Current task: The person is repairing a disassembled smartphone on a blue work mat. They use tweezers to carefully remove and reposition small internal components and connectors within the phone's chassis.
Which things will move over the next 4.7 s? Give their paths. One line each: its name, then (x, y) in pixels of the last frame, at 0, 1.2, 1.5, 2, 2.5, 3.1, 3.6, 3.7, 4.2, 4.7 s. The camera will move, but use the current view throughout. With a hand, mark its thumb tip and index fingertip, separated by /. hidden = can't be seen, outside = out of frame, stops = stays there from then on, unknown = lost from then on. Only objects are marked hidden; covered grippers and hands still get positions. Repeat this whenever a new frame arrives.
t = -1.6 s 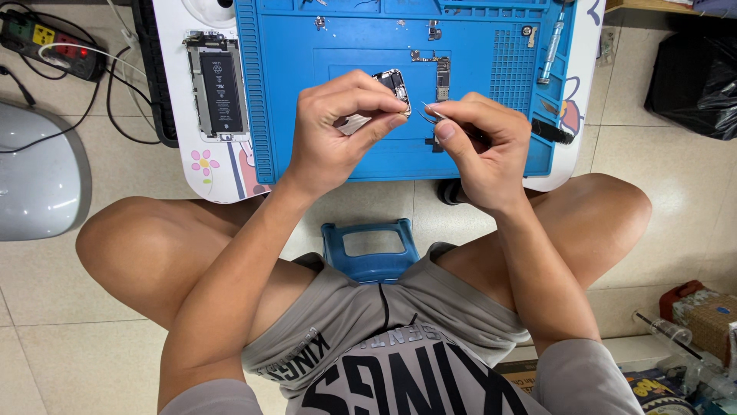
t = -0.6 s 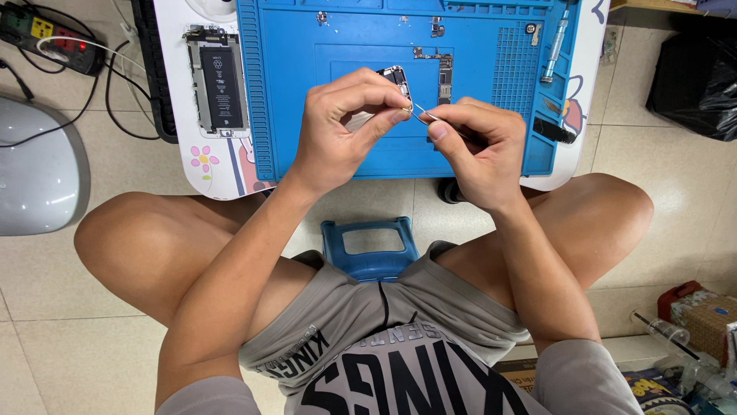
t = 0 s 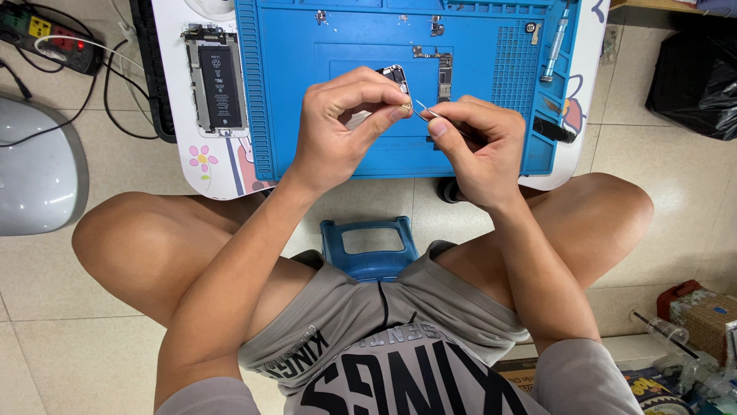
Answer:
tiny gold phone component: (409, 106) (419, 121) stops
left hand: (408, 109)/(408, 105) (418, 122)/(422, 114) (417, 122)/(423, 115) (414, 121)/(418, 115) (413, 121)/(419, 118) (417, 118)/(423, 112) (415, 117)/(419, 113) (415, 116)/(419, 113) (414, 116)/(420, 110) (416, 121)/(421, 116)

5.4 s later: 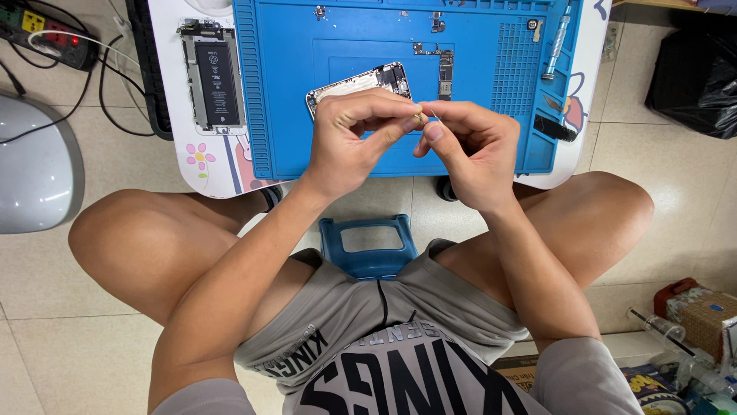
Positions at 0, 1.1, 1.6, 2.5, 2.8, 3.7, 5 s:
curved metal tweezers: (457, 137) (456, 137) (455, 136) (455, 135) (456, 135) (456, 135) (475, 131)
right hand: (425, 123)/(416, 103) (423, 121)/(412, 101) (424, 123)/(415, 102) (424, 120)/(415, 102) (424, 122)/(414, 101) (423, 121)/(413, 100) (432, 119)/(436, 101)

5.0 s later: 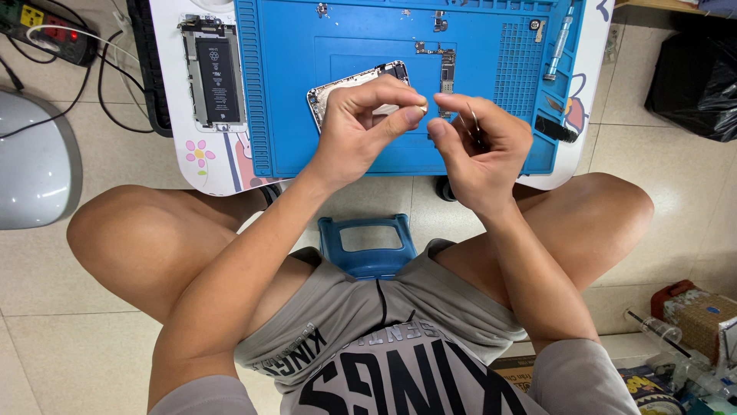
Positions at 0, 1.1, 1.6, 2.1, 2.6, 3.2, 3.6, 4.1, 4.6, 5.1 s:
curved metal tweezers: (478, 131) (462, 136) (454, 148) (453, 165) (449, 163) (451, 160) (459, 163) (461, 164) (475, 146) (475, 133)
tiny gold phone component: (424, 108) (421, 126) (423, 131) (428, 139) (422, 144) (428, 135) (426, 129) (428, 130) (425, 126) (425, 132)
left hand: (420, 114)/(425, 103) (419, 123)/(422, 123) (424, 130)/(426, 127) (430, 135)/(436, 135) (422, 146)/(428, 146) (427, 135)/(435, 133) (424, 128)/(431, 126) (425, 127)/(432, 126) (422, 123)/(429, 125) (425, 127)/(426, 134)
right hand: (435, 119)/(439, 101) (424, 119)/(424, 125) (447, 126)/(431, 133) (438, 132)/(429, 141) (423, 142)/(422, 151) (438, 133)/(437, 145) (440, 137)/(438, 147) (437, 123)/(432, 124) (430, 122)/(428, 126) (428, 135)/(429, 132)

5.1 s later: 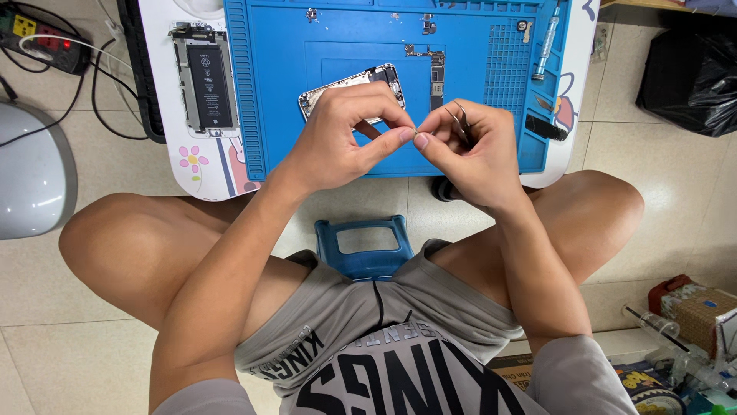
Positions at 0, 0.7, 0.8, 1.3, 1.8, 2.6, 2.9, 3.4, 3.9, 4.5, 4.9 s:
curved metal tweezers: (464, 133) (456, 133) (455, 134) (449, 129) (460, 136) (453, 140) stops
tiny gold phone component: (415, 133) (412, 133) (412, 134) (411, 131) (415, 130) (409, 119) stops
left hand: (413, 127)/(415, 134) (409, 133)/(411, 136) (409, 134)/(411, 137) (408, 133)/(419, 125) (413, 127)/(419, 123) (404, 119)/(411, 117) stops
right hand: (418, 135)/(419, 132) (412, 142)/(414, 137) (412, 144)/(413, 139) (411, 138)/(411, 138) (415, 135)/(418, 132) (431, 132)/(405, 103) (429, 135)/(408, 103) (426, 133)/(404, 102) stops

